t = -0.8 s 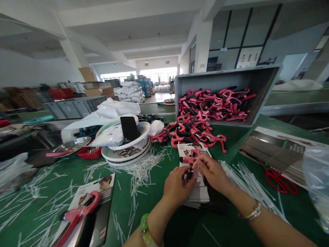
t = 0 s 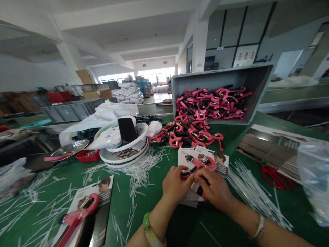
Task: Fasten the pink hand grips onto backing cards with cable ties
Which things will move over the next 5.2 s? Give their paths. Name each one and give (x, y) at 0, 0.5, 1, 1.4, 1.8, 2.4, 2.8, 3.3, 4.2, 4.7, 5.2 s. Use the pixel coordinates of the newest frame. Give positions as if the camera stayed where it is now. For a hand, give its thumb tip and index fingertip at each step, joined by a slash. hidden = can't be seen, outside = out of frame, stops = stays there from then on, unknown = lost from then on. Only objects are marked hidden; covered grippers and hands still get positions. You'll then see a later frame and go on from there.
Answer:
pink and black hand grip: (200, 165) (201, 165) (199, 167) (199, 165) (200, 165) (199, 164) (198, 166) (199, 165) (197, 167) (118, 176) (68, 205)
printed backing card: (205, 171) (206, 171) (203, 174) (204, 174) (204, 173) (204, 172) (202, 172) (201, 172) (200, 174) (124, 183) (76, 205)
red-handled scissors: (273, 176) (273, 176) (266, 174) (261, 173) (219, 173) (212, 172) (223, 181) (218, 181) (207, 181) (269, 171) (279, 176)
left hand: (193, 176)/(188, 172) (191, 172)/(189, 172) (191, 172)/(187, 171) (199, 169)/(198, 172) (197, 168)/(197, 174) (198, 169)/(198, 174) (179, 158)/(175, 153) (191, 173)/(187, 174) (191, 172)/(188, 173) (112, 185)/(112, 181) unknown

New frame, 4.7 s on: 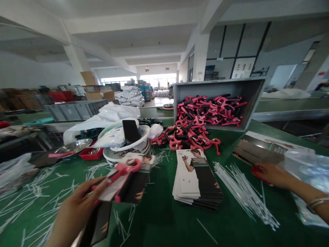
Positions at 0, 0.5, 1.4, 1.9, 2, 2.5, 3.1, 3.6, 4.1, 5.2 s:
pink and black hand grip: (122, 172) (77, 196) stops
printed backing card: (127, 178) (84, 196) stops
printed backing card: (196, 173) (196, 173) (195, 170) (191, 170) (192, 169) (190, 167) (192, 171) (195, 172) (176, 167) (167, 162)
white cable tie: hidden hidden (228, 151) (210, 161) (210, 161) (208, 162) (197, 170) (185, 164) (173, 158) (171, 160)
right hand: (253, 168)/(251, 168) (227, 170)/(230, 173) (226, 147)/(226, 151) (213, 156)/(215, 161) (214, 155)/(216, 160) (208, 159)/(210, 163) (199, 170)/(198, 174) unknown

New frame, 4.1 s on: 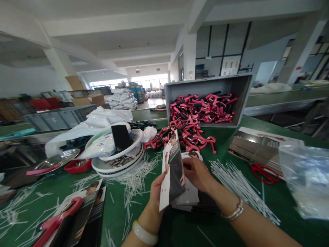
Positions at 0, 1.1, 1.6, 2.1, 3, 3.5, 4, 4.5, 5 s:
printed backing card: (172, 172) (162, 168) (184, 173) (187, 170) (186, 172) (189, 173) (192, 175) (191, 176) (194, 176)
white cable tie: (168, 163) (165, 167) (176, 162) (180, 160) (178, 157) (181, 158) (183, 160) (185, 161) (189, 159)
white cable tie: hidden hidden hidden hidden hidden (214, 164) (224, 156) (203, 172) (203, 184)
left hand: (168, 173)/(172, 172) (163, 171)/(163, 169) (173, 173)/(178, 169) (175, 170)/(177, 165) (178, 170)/(176, 163) (181, 180)/(177, 165) (181, 180)/(176, 167) (180, 181)/(177, 170) (187, 199)/(191, 183)
right hand: (180, 167)/(178, 173) (181, 172)/(168, 168) unknown

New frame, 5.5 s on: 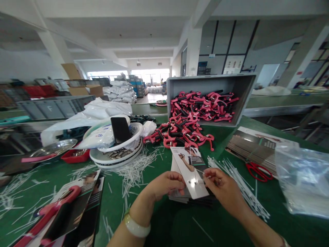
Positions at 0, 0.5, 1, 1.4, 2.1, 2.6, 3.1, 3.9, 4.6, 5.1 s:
printed backing card: (192, 173) (192, 169) (194, 161) (188, 155) (181, 159) (182, 161) (186, 161) (198, 169) (194, 173) (191, 173)
white cable tie: (191, 155) (191, 153) (190, 148) (185, 146) (180, 147) hidden hidden hidden hidden hidden
white cable tie: (196, 181) (188, 182) (204, 169) (194, 167) (184, 168) (176, 168) (186, 172) (195, 184) (198, 184) hidden
pink and black hand grip: hidden hidden hidden hidden hidden hidden hidden (190, 129) (196, 145) (190, 165)
left hand: (185, 188)/(186, 188) (183, 180)/(185, 180) (187, 160)/(189, 164) (194, 165)/(193, 170) (181, 162)/(176, 155) (172, 164)/(170, 168) (179, 173)/(168, 158) (182, 179)/(183, 169) (195, 199)/(187, 177) (186, 190)/(175, 161)
right hand: (205, 178)/(204, 174) (203, 190)/(196, 181) (202, 170)/(198, 163) (200, 168)/(197, 162) (194, 175)/(187, 168) (184, 178)/(178, 172) unknown

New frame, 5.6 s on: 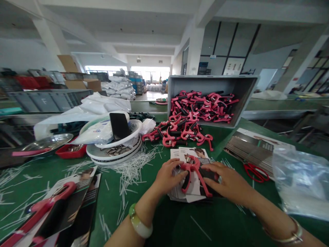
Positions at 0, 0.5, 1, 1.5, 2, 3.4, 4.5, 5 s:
left hand: (185, 171)/(184, 163) (188, 176)/(191, 170) (180, 175)/(189, 174) (194, 178)/(196, 174) (191, 161)/(189, 158) (195, 161)/(198, 160) (199, 161)/(200, 161) (201, 162)/(203, 165)
right hand: (206, 176)/(201, 168) (208, 176)/(203, 174) (207, 180)/(197, 172) (203, 180)/(199, 178) (199, 170)/(195, 173) (198, 164)/(198, 169) (198, 165)/(197, 166) (196, 166)/(192, 165)

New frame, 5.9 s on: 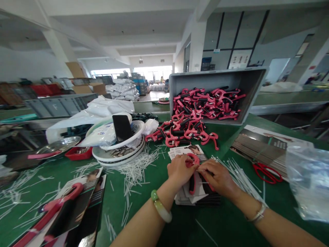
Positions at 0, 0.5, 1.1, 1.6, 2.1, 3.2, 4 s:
white cable tie: hidden hidden (189, 178) (188, 174) (188, 174) (194, 169) (184, 176)
left hand: (197, 165)/(193, 163) (195, 163)/(193, 161) (184, 177)/(186, 177) (184, 176)/(187, 177) (185, 176)/(187, 176) (189, 177)/(192, 174) (185, 174)/(181, 173)
right hand: (201, 171)/(198, 173) (204, 177)/(202, 178) (194, 182)/(193, 182) (193, 174)/(191, 175) (193, 175)/(191, 177) (197, 166)/(197, 169) (189, 180)/(187, 185)

